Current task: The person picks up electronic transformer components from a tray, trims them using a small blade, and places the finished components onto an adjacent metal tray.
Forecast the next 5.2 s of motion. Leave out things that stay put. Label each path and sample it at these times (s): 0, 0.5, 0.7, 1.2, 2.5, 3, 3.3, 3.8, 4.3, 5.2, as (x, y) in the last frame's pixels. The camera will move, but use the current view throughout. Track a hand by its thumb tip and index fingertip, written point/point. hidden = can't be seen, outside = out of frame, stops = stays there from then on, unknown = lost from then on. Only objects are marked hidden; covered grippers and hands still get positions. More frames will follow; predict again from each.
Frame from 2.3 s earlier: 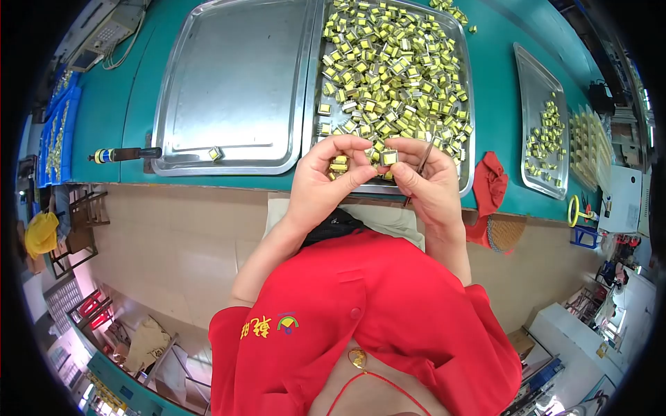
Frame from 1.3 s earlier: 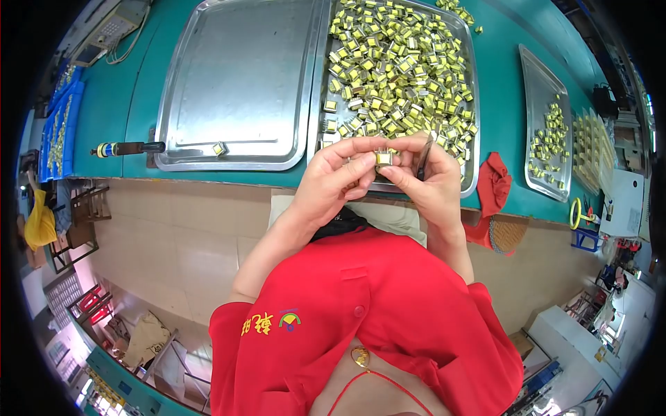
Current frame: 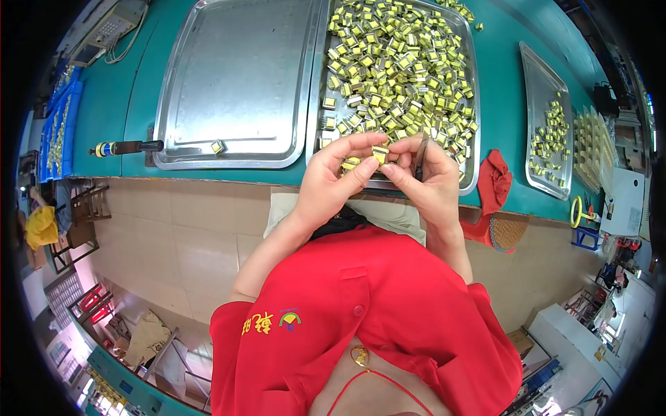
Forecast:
small metal blade: (421, 156) (420, 157) (420, 157) (446, 158) (464, 173) (442, 156) (467, 142) (474, 206) (433, 252) (365, 206)
yellow transformer: (380, 154) (380, 158) (379, 158) (225, 135) hidden hidden hidden hidden hidden hidden
handful of yellow transformers: (350, 164) (354, 181) (354, 181) hidden hidden hidden hidden hidden hidden hidden
yellow transformer: hidden hidden hidden hidden hidden hidden hidden (445, 199) (399, 252) (324, 221)
left hand: (376, 163)/(380, 137) (368, 158)/(388, 143) (368, 158)/(387, 143) (238, 129)/(230, 117) (314, 206)/(318, 190) (333, 245)/(337, 229) (338, 258)/(341, 242) (361, 255)/(367, 232) (393, 262)/(386, 244) (318, 252)/(307, 227)
right hand: (385, 169)/(393, 149) (383, 171)/(393, 150) (380, 173)/(392, 150) (418, 157)/(423, 150) (450, 170)/(455, 162) (437, 169)/(439, 158) (455, 150)/(455, 142) (456, 203)/(449, 189) (410, 256)/(400, 238) (345, 220)/(336, 196)

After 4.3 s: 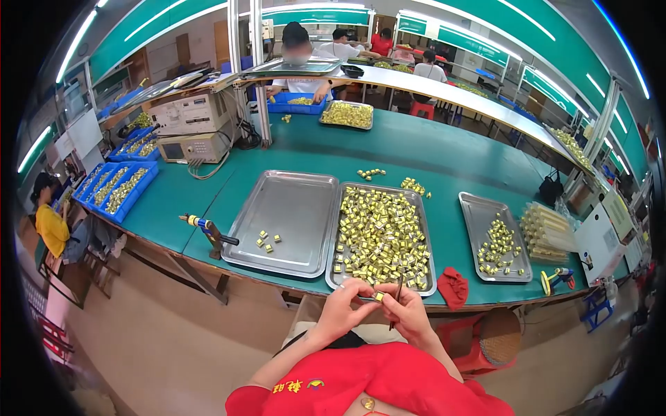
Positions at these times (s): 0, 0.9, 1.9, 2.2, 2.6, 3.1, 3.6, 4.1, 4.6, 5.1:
small metal blade: (399, 293) (359, 280) (366, 275) (370, 277) (370, 285) (364, 280) (367, 279) stops
yellow transformer: (379, 296) (337, 286) (345, 282) (350, 282) (350, 293) (343, 287) (346, 283) (345, 282) (347, 286) (343, 280)
left hand: (377, 304)/(371, 290) (333, 296)/(329, 283) (343, 289)/(340, 280) (348, 290)/(345, 280) (347, 302)/(346, 292) (341, 293)/(339, 283) (345, 290)/(343, 275) (342, 290)/(342, 277) (343, 292)/(341, 281) (340, 287)/(338, 277)
right hand: (385, 297)/(379, 289) (348, 291)/(343, 279) (353, 285)/(352, 275) (357, 286)/(357, 275) (356, 299)/(356, 285) (349, 291)/(348, 279) stops

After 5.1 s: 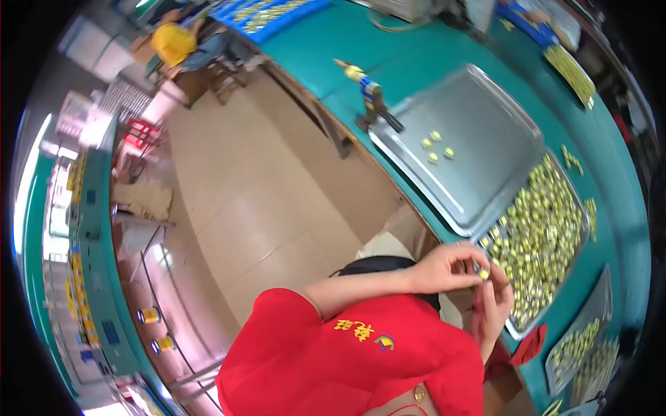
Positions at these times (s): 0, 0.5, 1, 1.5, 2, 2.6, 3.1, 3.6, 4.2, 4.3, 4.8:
small metal blade: (505, 291) (507, 290) (531, 299) (518, 280) (546, 299) (552, 292) (493, 282) (492, 283) stops
yellow transformer: (483, 274) (494, 282) (484, 255) (481, 263) (483, 262) (483, 258) (482, 266) (483, 271) stops
left hand: (475, 283)/(483, 270) (485, 289)/(500, 271) (481, 263)/(491, 249) (477, 267)/(487, 253) (479, 271)/(491, 256) (480, 263)/(490, 250) (477, 264)/(489, 255) (477, 268)/(492, 261) stops
right hand: (482, 284)/(490, 267) (503, 285)/(501, 265) (525, 291)/(531, 285) (513, 281)/(518, 275) (539, 286)/(533, 283) (547, 285)/(547, 282) (481, 283)/(502, 293) (479, 281)/(499, 294) stops

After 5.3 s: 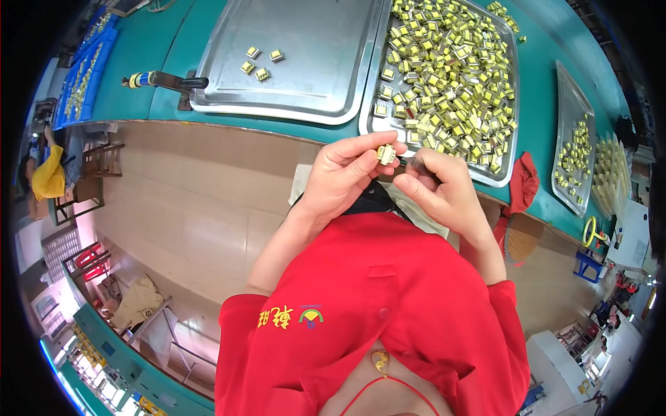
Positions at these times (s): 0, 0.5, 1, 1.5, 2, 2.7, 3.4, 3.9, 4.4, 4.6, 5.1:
small metal blade: (414, 164) (410, 166) (467, 166) (537, 204) hidden hidden (534, 217) (550, 176) (489, 93) (506, 110) (476, 149)
red cloth: (523, 182) (523, 182) (523, 182) (523, 182) (522, 198) (520, 199) (526, 199) (530, 173) stops
yellow transformer: (386, 154) (391, 160) (379, 142) (502, 174) hidden hidden hidden (408, 159) (331, 180) (360, 161) (400, 155)
left hand: (371, 155)/(392, 133) (376, 159)/(395, 138) (367, 142)/(382, 120) (501, 177)/(512, 168) (529, 186)/(529, 182) (538, 190)/(538, 187) (543, 188)/(543, 185) (404, 161)/(410, 141) (329, 184)/(331, 166) (357, 168)/(366, 148) (430, 172)/(437, 141)
right hand: (396, 184)/(419, 183) (391, 178)/(427, 176) (468, 153)/(454, 147) (535, 215)/(541, 206) (527, 234)/(534, 214) (528, 206)/(529, 200) (532, 212)/(536, 210) (547, 179)/(550, 178) (482, 101)/(490, 90) (494, 108)/(499, 103) (459, 153)/(451, 142)

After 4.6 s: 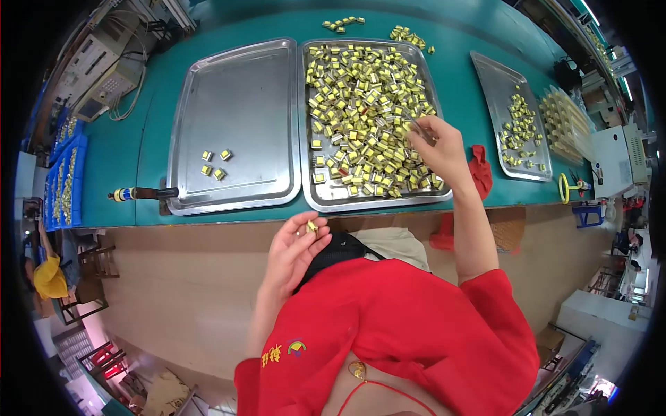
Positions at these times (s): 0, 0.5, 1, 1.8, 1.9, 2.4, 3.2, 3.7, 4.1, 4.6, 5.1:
small metal blade: (423, 132) (396, 184) (388, 194) (405, 176) (424, 174) (489, 168) (489, 160) (456, 140) (469, 147) (450, 153) (470, 187)
yellow transformer: (311, 227) (335, 214) (330, 213) (331, 213) hidden hidden hidden hidden hidden hidden hidden
yellow transformer: hidden (375, 199) (365, 204) (380, 191) (448, 161) (498, 112) (498, 112) (498, 112) hidden hidden hidden
yellow transformer: hidden hidden hidden hidden hidden hidden hidden hidden (449, 141) (431, 160) (451, 190)
left hand: (310, 233)/(313, 214) (364, 218)/(360, 191) (359, 216)/(355, 193) (347, 211)/(350, 194) (336, 206)/(343, 192) (316, 225)/(318, 208) (302, 255)/(308, 244) (306, 253)/(311, 239) (320, 252)/(326, 240) (324, 254)/(331, 242) (361, 278)/(362, 263)
right hand: (411, 136)/(415, 129) (381, 194)/(374, 186) (371, 210)/(367, 188) (392, 195)/(393, 175) (448, 161)/(452, 148) (481, 166)/(480, 162) (479, 155)/(480, 156) (443, 145)/(451, 136) (450, 146)/(454, 134) (432, 167)/(431, 149) (450, 199)/(450, 178)

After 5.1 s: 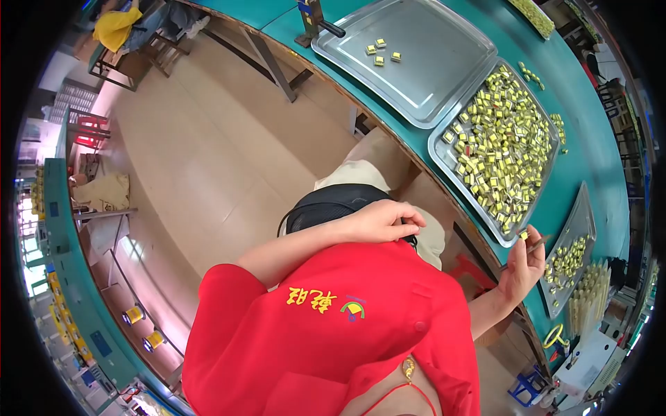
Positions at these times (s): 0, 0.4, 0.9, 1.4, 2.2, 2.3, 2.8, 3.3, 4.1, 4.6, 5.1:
small metal blade: (537, 244) (527, 257) (507, 205) (497, 178) (491, 179) (491, 179) (494, 175) (487, 177) (499, 184) (494, 152) (504, 174)
yellow transformer: (523, 235) (514, 249) (489, 201) (478, 167) (472, 167) (471, 167) (472, 164) (466, 164) (465, 157) (461, 154) (457, 152)
left hand: (416, 232)/(422, 224) (406, 248)/(413, 239) (438, 193)/(448, 175) (467, 170)/(476, 157) (461, 171)/(470, 157) (461, 171)/(469, 157) (462, 168)/(470, 156) (461, 157)/(470, 162) (463, 160)/(472, 152) (460, 148)/(469, 157) (472, 170)/(481, 156)
right hand: (519, 240)/(529, 227) (509, 253)/(520, 239) (485, 210)/(495, 192) (477, 176)/(486, 158) (474, 178)/(479, 162) (474, 177)/(479, 161) (475, 174)/(481, 160) (467, 172)/(478, 160) (483, 175)/(492, 168) (493, 161)/(499, 158) (483, 170)/(489, 162)

